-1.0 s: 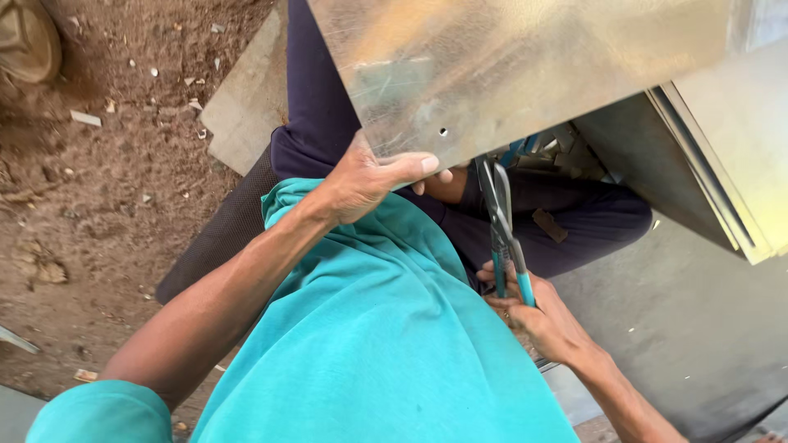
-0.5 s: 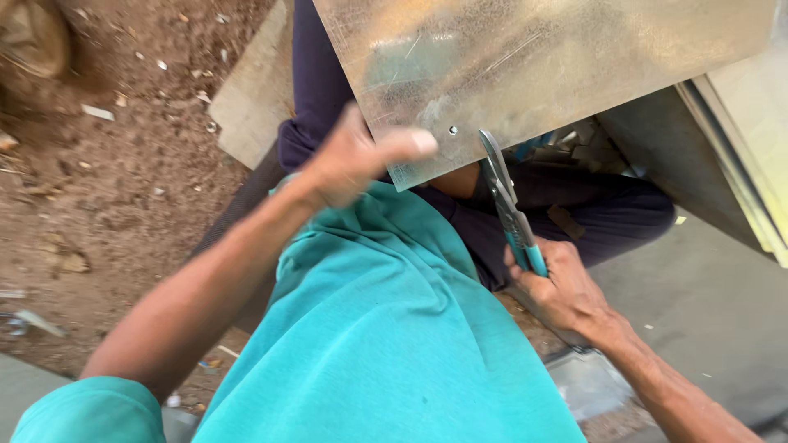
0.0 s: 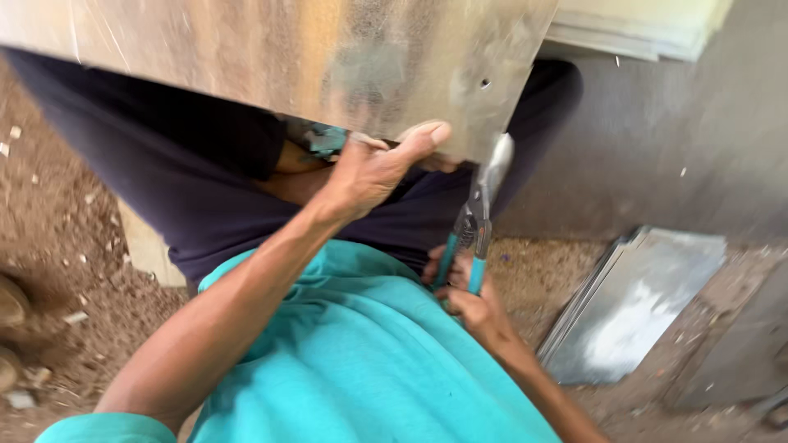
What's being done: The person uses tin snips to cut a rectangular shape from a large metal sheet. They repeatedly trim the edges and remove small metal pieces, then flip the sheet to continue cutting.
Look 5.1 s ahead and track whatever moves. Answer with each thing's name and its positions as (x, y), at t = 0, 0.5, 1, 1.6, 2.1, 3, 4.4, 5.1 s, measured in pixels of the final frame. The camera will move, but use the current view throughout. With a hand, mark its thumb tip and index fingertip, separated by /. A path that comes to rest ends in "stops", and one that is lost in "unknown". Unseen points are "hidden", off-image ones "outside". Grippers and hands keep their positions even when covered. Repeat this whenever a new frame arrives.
large galvanized metal sheet: (308, 62) (378, 69) (350, 62) (337, 53) (306, 41) (290, 11) outside (275, 53)
teal-handled tin snips: (477, 215) (500, 208) (492, 191) (503, 169) (522, 218) (544, 203) (520, 194) (407, 186)
left hand: (437, 133)/(445, 128) (504, 137)/(508, 137) (480, 148)/(478, 145) (476, 156)/(475, 156) (534, 135)/(541, 97) (513, 149)/(532, 77) (532, 110)/(523, 109) (298, 185)/(284, 142)
right hand: (450, 292)/(435, 249) (468, 280)/(457, 239) (454, 259)/(446, 244) (456, 235)/(450, 227) (497, 271)/(495, 267) (497, 260)/(492, 251) (496, 262)/(485, 247) (445, 239)/(429, 217)

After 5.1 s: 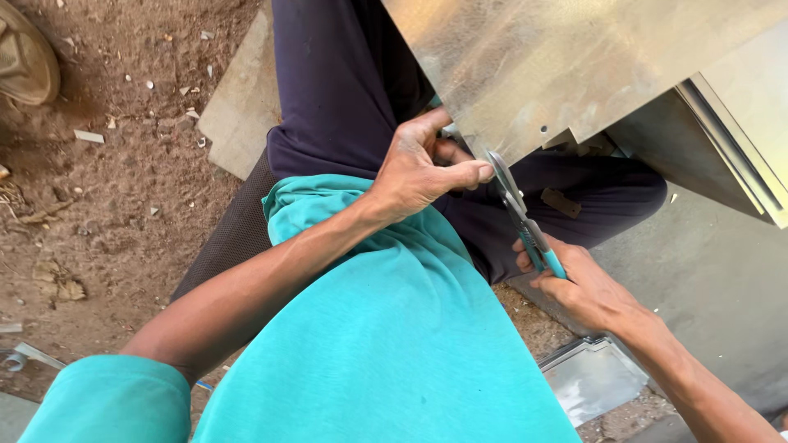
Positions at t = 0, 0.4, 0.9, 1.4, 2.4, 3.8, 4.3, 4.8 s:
large galvanized metal sheet: (566, 59) (562, 51) (560, 73) (586, 75) (577, 81) (594, 93) (591, 81) (583, 66)
teal-handled tin snips: (523, 215) (524, 212) (519, 234) (563, 266) (565, 265) (584, 276) (588, 268) (574, 257)
left hand: (485, 170)/(484, 123) (485, 170)/(483, 131) (462, 160)/(452, 145) (616, 228)/(614, 222) (616, 215)/(611, 212) (629, 217)/(623, 213) (634, 213)/(625, 199) (645, 213)/(624, 198)
right hand: (539, 278)/(520, 249) (544, 271)/(539, 266) (532, 292)/(529, 291) (512, 311)/(510, 285) (541, 324)/(532, 301) (564, 337)/(555, 318) (539, 314)/(537, 291) (535, 298)/(533, 296)

